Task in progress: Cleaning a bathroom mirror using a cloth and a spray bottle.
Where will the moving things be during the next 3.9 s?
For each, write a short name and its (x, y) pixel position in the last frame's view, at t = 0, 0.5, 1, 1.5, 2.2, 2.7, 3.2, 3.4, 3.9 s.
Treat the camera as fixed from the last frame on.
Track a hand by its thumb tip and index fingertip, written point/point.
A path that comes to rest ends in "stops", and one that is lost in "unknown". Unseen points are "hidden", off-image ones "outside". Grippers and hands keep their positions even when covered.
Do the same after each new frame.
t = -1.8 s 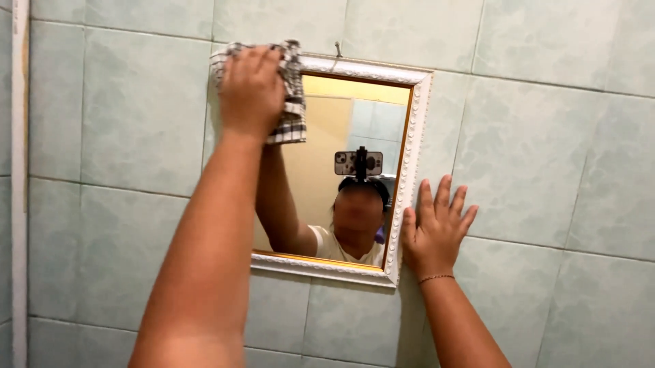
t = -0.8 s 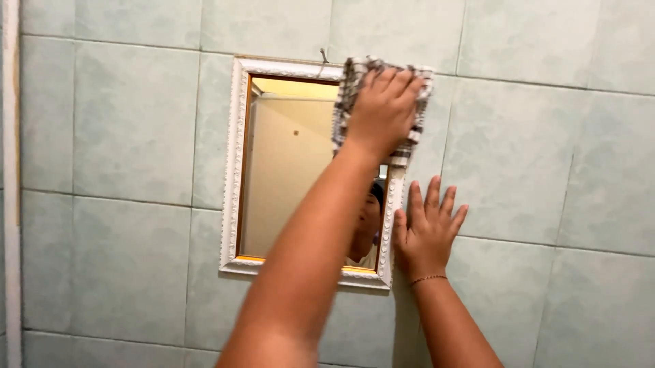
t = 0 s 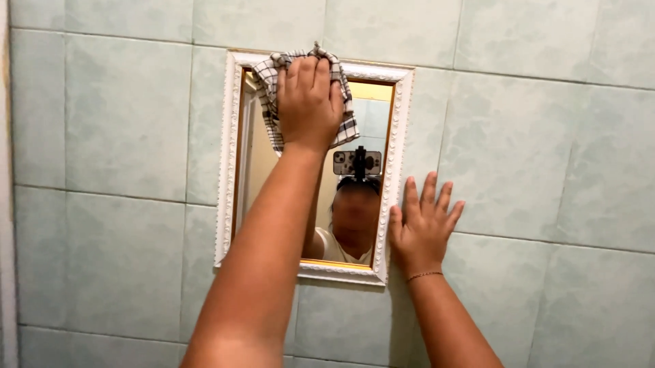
black-and-white checkered cloth: (305, 98) (291, 106) (315, 97) (356, 100) (295, 99) (286, 96) (375, 101) (328, 104) (348, 110)
left hand: (334, 85)/(322, 63) (314, 88)/(322, 76) (337, 79)/(347, 65) (386, 91)/(393, 74) (313, 79)/(319, 60) (306, 78)/(315, 60) (408, 95)/(414, 69) (352, 89)/(359, 69) (370, 97)/(381, 73)

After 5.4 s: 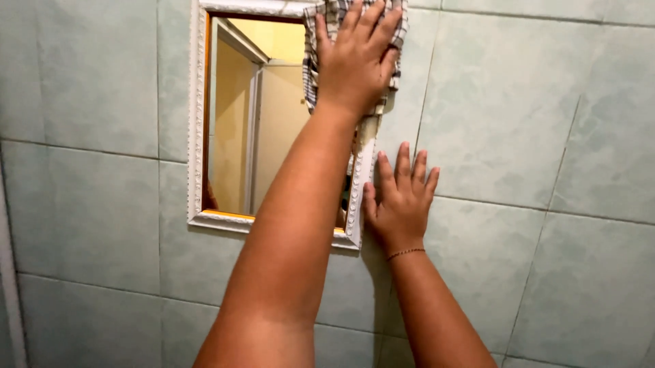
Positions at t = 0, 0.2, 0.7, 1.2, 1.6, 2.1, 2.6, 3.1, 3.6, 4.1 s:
black-and-white checkered cloth: (353, 56) (357, 63) (358, 65) (347, 216) outside outside outside outside outside outside
left hand: (394, 48)/(397, 9) (391, 39)/(395, 12) (374, 90)/(389, 50) (363, 197)/(361, 181) outside/(320, 304) outside outside outside outside outside
right hand: (369, 182)/(382, 152) (371, 186)/(382, 156) (368, 192)/(381, 163) (398, 220)/(425, 175) (348, 341)/(351, 327) outside outside outside outside outside

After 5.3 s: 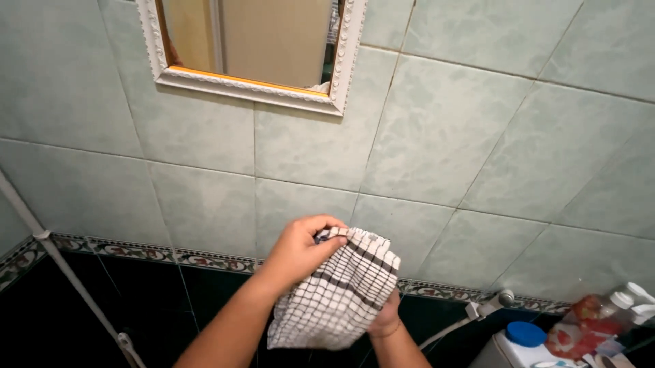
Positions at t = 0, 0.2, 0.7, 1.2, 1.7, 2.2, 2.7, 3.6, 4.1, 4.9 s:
black-and-white checkered cloth: (336, 291) (329, 292) (335, 290) (331, 287) (326, 247) (313, 70) (334, 33) (327, 4) outside outside
left hand: (344, 239)/(346, 231) (330, 231)/(332, 221) (318, 278)/(328, 259) (269, 268)/(294, 250) (308, 244)/(320, 219) (325, 111)/(339, 92) (361, 32)/outside outside outside outside
right hand: (387, 274)/(361, 258) (352, 281)/(340, 262) (365, 250)/(344, 248) (376, 258)/(366, 258) (369, 218)/(347, 208) (345, 84)/(376, 32) outside (397, 3)/outside (399, 6)/outside (402, 8)/outside

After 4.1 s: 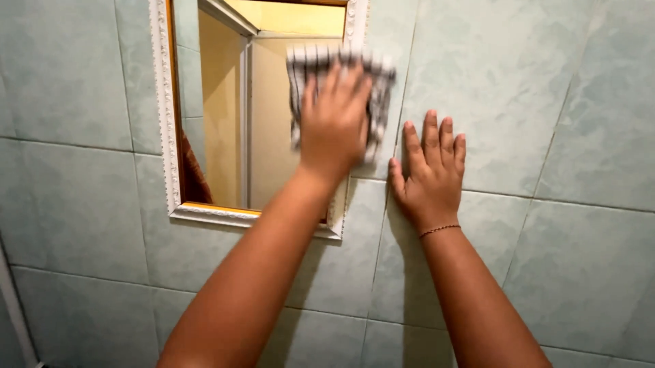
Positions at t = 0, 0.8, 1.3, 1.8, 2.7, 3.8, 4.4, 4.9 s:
black-and-white checkered cloth: (340, 107) (347, 102) (347, 94) (336, 189) (338, 196) (339, 137) (336, 177) (345, 43)
left hand: (361, 109)/(365, 79) (369, 104)/(373, 69) (373, 107)/(375, 63) (358, 196)/(362, 162) (359, 202)/(363, 167) (364, 149)/(367, 109) (360, 186)/(362, 146) (378, 53)/(378, 4)

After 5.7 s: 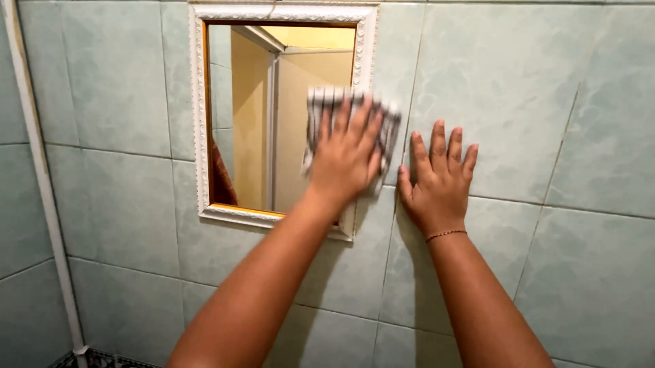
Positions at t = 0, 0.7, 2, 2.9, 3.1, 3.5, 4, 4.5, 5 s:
black-and-white checkered cloth: (351, 140) (344, 206) (328, 217) (331, 246) (329, 242) (278, 231) (317, 234) (206, 213) (292, 221)
left hand: (379, 150)/(380, 111) (369, 218)/(369, 185) (352, 229)/(352, 197) (352, 259)/(349, 234) (357, 258)/(346, 232) (295, 234)/(289, 218) (342, 245)/(339, 224) (232, 212)/(215, 195) (311, 236)/(316, 214)
right hand: (403, 166)/(415, 132) (403, 166)/(416, 134) (390, 164)/(399, 133) (362, 160)/(369, 131) (364, 160)/(371, 132) (372, 153)/(381, 122) (373, 154)/(381, 124) (368, 156)/(374, 128) (363, 160)/(367, 131)

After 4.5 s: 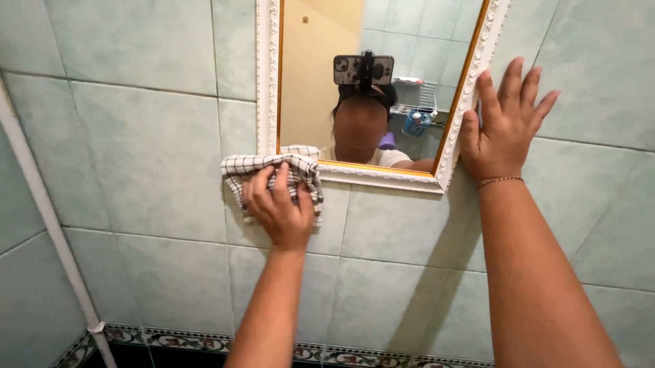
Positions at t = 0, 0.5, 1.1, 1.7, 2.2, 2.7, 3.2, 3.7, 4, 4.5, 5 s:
black-and-white checkered cloth: (273, 187) (373, 186) (407, 170) (354, 161) (284, 150) (412, 166) (335, 154) (332, 153) (365, 156) (301, 152) (396, 154)
left hand: (301, 182)/(283, 165) (395, 201)/(407, 178) (435, 174)/(446, 154) (380, 167)/(389, 156) (316, 163)/(324, 151) (441, 173)/(453, 161) (357, 166)/(369, 151) (353, 167)/(366, 155) (389, 168)/(400, 149) (323, 159)/(329, 138) (422, 172)/(436, 151)
right hand: (468, 107)/(479, 71) (464, 112)/(472, 76) (461, 121)/(469, 84) (461, 121)/(472, 80) (463, 122)/(476, 81) (461, 123)/(479, 83) (464, 123)/(474, 86) (465, 122)/(485, 82) stops

